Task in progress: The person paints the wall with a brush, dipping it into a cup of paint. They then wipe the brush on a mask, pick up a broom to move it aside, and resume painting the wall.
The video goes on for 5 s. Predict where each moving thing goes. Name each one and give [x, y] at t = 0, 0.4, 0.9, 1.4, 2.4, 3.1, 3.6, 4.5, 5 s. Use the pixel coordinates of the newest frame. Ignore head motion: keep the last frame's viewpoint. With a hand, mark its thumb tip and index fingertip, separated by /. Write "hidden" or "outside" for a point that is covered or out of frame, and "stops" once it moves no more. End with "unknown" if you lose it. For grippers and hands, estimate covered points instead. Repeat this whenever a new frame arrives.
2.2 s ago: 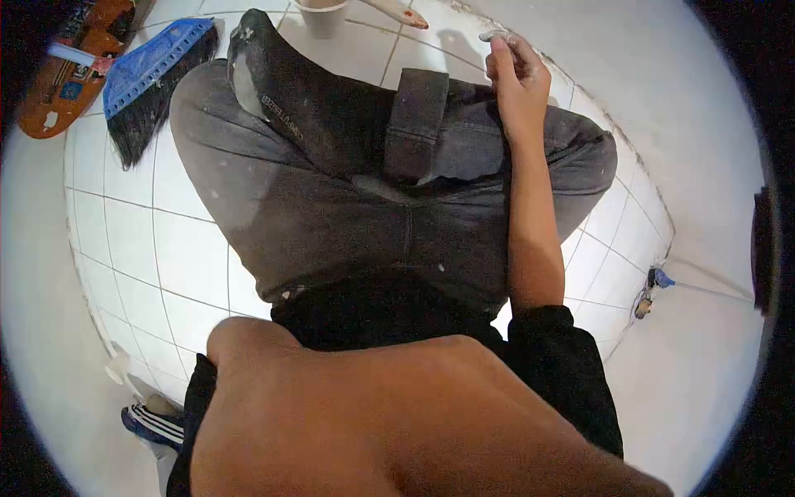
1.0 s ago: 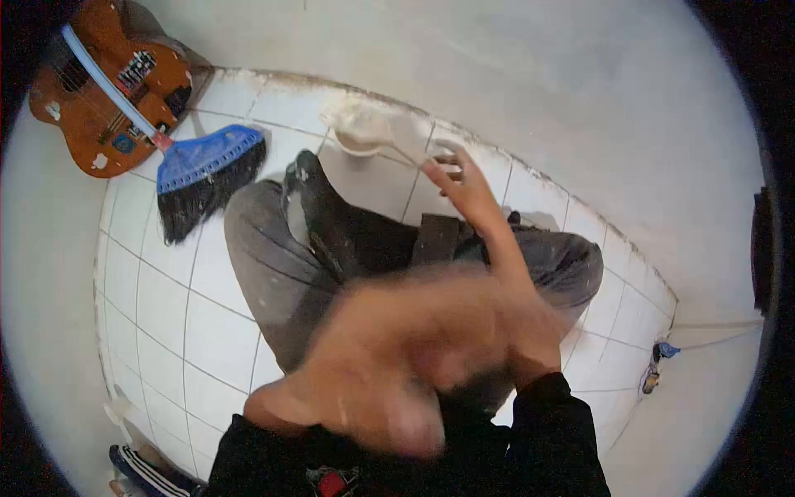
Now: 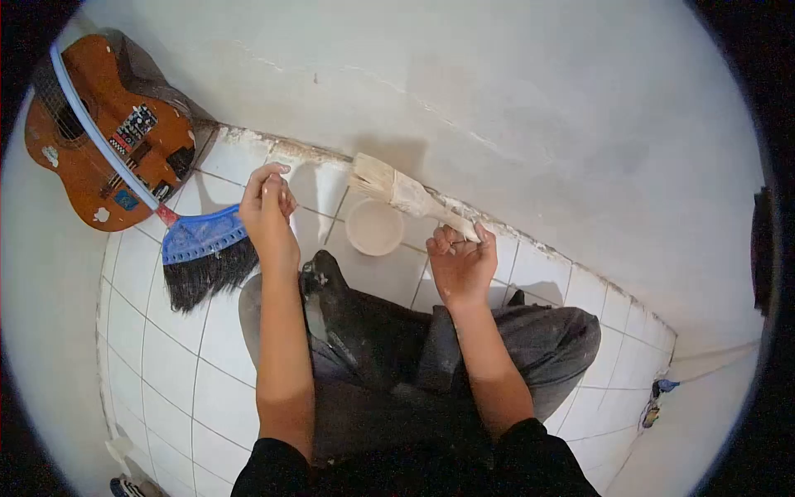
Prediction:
paint-covered brush with red-tipped handle: [414, 196] [452, 207] [458, 214] [433, 208] [407, 207] [423, 208] [407, 178] [404, 204] [434, 208]
white plastic paint cup: [374, 227] [374, 227] [376, 222] [349, 208] [336, 198] stops
left hand: [276, 175]/[282, 170] [299, 187]/[305, 179] [352, 205]/[351, 204] [320, 196]/[320, 193] [307, 186]/[308, 185] [307, 189]/[307, 188] [306, 189]/[307, 186] [306, 186]/[308, 185] [299, 184]/[299, 185]
right hand: [483, 227]/[460, 221] [431, 268]/[422, 229] [428, 251]/[433, 242] [405, 243]/[414, 240] [396, 228]/[403, 235] [414, 238]/[412, 250] [389, 198]/[395, 205] [395, 220]/[404, 214] [423, 221]/[429, 208]

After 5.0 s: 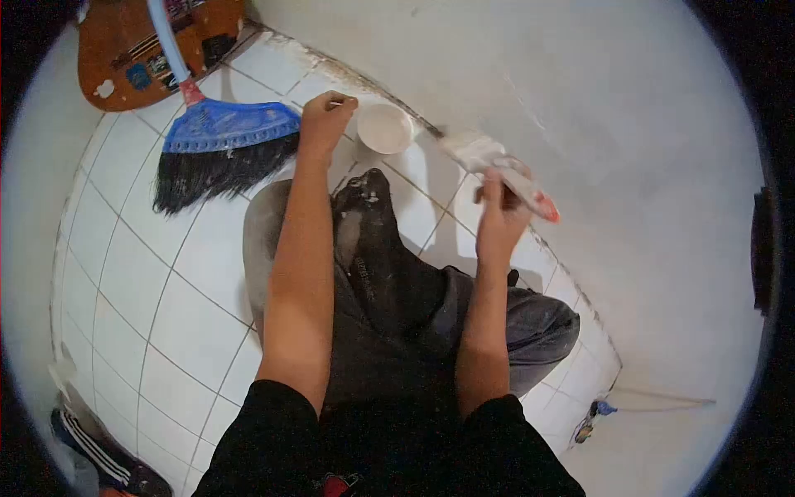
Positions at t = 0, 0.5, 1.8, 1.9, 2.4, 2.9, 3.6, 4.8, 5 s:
paint-covered brush with red-tipped handle: [494, 165] [446, 103] [465, 133] [473, 147] [484, 211] [473, 181] [463, 168] [453, 187] [452, 164]
right hand: [491, 171]/[495, 162] [463, 95]/[458, 97] [504, 143]/[494, 155] [511, 167]/[500, 170] [502, 212]/[489, 196] [478, 193]/[482, 184] [464, 173]/[458, 172] [458, 182]/[452, 185] [455, 162]/[447, 163]

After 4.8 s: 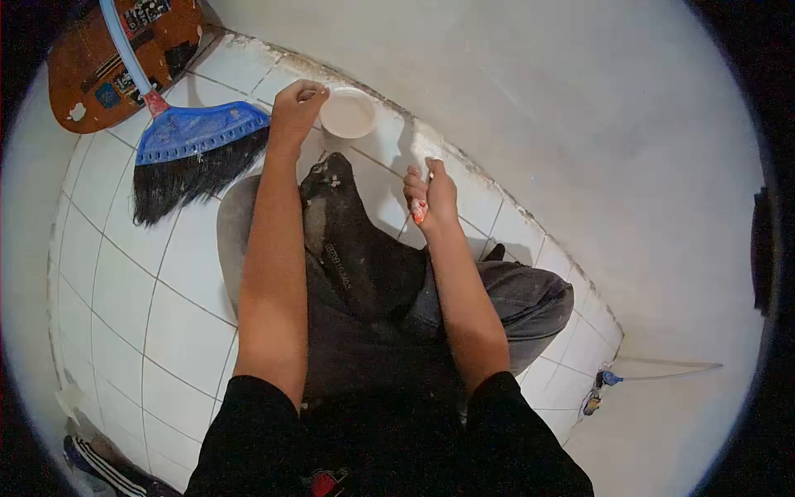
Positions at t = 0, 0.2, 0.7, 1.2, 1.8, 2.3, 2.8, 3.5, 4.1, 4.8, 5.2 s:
paint-covered brush with red-tipped handle: [424, 164] [420, 141] [451, 117] [421, 143] [448, 123] [415, 141] [441, 104] [421, 159] [456, 156] [486, 160] [487, 160]
white plastic paint cup: [348, 114] [346, 114] [347, 115] [347, 115] [348, 114] [347, 115] [347, 116] [346, 114] [358, 125] [378, 143] [383, 147]
left hand: [326, 89]/[325, 91] [326, 91]/[325, 93] [327, 91]/[326, 92] [326, 92]/[327, 93] [329, 90]/[326, 93] [328, 91]/[327, 93] [326, 92]/[326, 92] [330, 91]/[328, 92] [343, 100]/[339, 100] [366, 119]/[360, 115] [372, 126]/[367, 120]
right hand: [428, 159]/[422, 162] [423, 139]/[415, 141] [453, 114]/[443, 113] [423, 143]/[419, 142] [449, 123]/[443, 126] [419, 135]/[414, 139] [442, 105]/[436, 112] [424, 164]/[440, 142] [442, 157]/[449, 140] [503, 159]/[488, 160] [501, 159]/[486, 159]

